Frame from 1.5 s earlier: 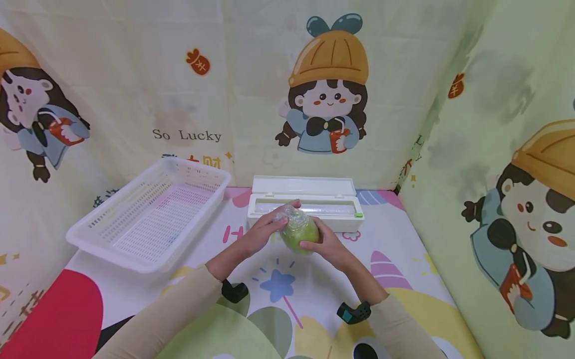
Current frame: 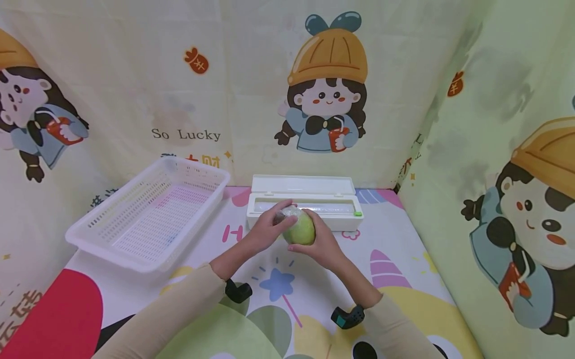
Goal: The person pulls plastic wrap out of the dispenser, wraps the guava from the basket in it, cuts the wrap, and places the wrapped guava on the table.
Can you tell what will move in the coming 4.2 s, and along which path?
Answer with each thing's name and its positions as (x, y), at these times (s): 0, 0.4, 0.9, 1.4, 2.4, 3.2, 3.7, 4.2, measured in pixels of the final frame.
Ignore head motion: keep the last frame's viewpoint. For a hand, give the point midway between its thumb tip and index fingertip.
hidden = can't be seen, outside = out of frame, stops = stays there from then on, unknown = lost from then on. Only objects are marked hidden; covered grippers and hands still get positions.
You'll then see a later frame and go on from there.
green guava in plastic wrap: (298, 227) (293, 232) (284, 231) (286, 231) (295, 228) (294, 233) (296, 243) (295, 247)
left hand: (295, 210) (289, 209) (285, 203) (285, 207) (280, 206) (288, 232) (289, 242) (288, 248)
right hand: (293, 230) (294, 235) (282, 236) (284, 234) (304, 228) (307, 231) (305, 243) (301, 248)

